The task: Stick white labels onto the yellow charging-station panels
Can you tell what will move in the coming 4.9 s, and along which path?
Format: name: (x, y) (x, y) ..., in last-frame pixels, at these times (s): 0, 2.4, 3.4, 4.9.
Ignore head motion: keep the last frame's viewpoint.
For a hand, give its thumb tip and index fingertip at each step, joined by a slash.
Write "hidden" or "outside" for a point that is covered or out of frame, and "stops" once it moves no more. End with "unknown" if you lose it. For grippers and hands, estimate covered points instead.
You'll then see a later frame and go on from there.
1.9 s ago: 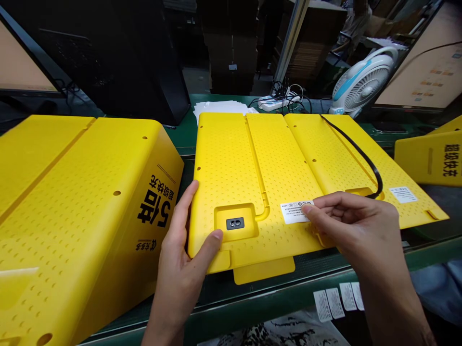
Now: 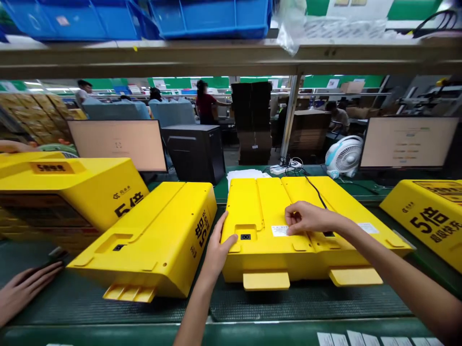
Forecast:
white printed label: (281, 231) (293, 244) (293, 244) hidden
black power cable: hidden (240, 211) (259, 238) (266, 159)
left hand: (236, 232)/(228, 212) (244, 253)/(233, 223) (240, 252)/(231, 224) unknown
right hand: (284, 235)/(290, 229) (219, 220)/(234, 204) (250, 248)/(258, 243) unknown

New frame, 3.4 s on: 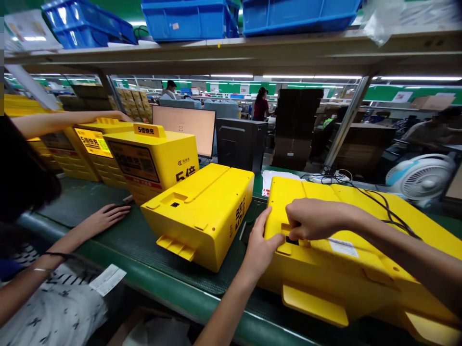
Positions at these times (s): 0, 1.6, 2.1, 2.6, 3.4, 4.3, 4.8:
yellow charging station: (318, 250) hidden hidden hidden (330, 202) stops
yellow charging station: (411, 259) hidden hidden outside outside outside hidden
black power cable: (292, 237) (316, 155) hidden hidden hidden hidden hidden

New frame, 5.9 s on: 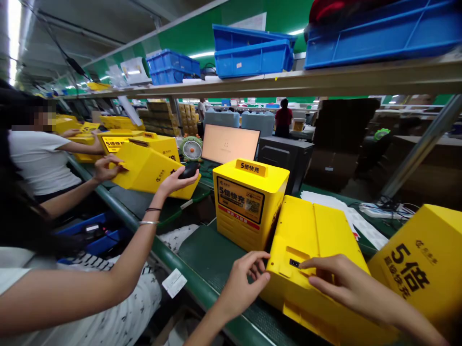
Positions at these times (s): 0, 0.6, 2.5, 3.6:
yellow charging station: (318, 264) (299, 294) (299, 294) (321, 255)
yellow charging station: (249, 204) (241, 213) hidden (240, 209)
left hand: (270, 276)/(273, 261) (242, 248)/(245, 246) unknown
right hand: (313, 270)/(303, 261) (253, 184)/(258, 164) (250, 217)/(242, 213) (304, 202)/(316, 206)

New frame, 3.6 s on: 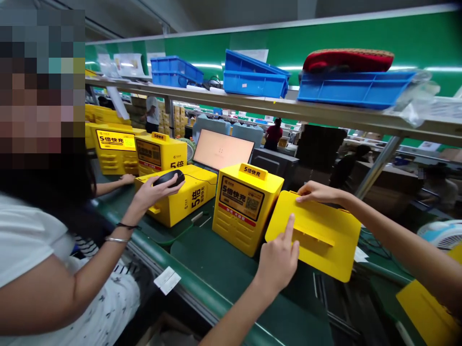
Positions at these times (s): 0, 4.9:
yellow charging station: (314, 234) (420, 301)
left hand: (299, 245)/(295, 228) (419, 221)/(399, 195)
right hand: (298, 202)/(305, 207) (424, 188)/(429, 187)

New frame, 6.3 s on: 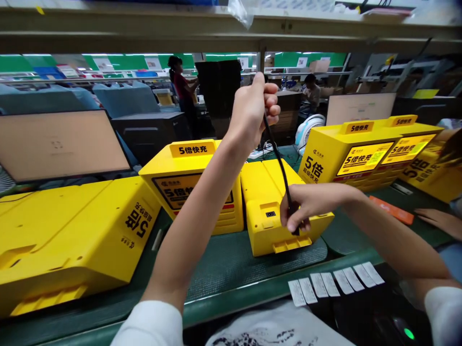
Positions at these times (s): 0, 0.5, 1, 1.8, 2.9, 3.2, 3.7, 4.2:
white printed label: hidden hidden hidden (336, 206) (302, 198) stops
black power cable: (280, 165) (286, 176) (272, 176) (257, 176) (271, 219) stops
left hand: (260, 70)/(277, 89) (252, 209)/(257, 206) (275, 208)/(277, 205) (270, 208)/(275, 206) stops
right hand: (289, 234)/(287, 230) (273, 215)/(269, 216) (371, 219)/(365, 221) (336, 203)/(342, 205) (301, 199)/(306, 199) stops

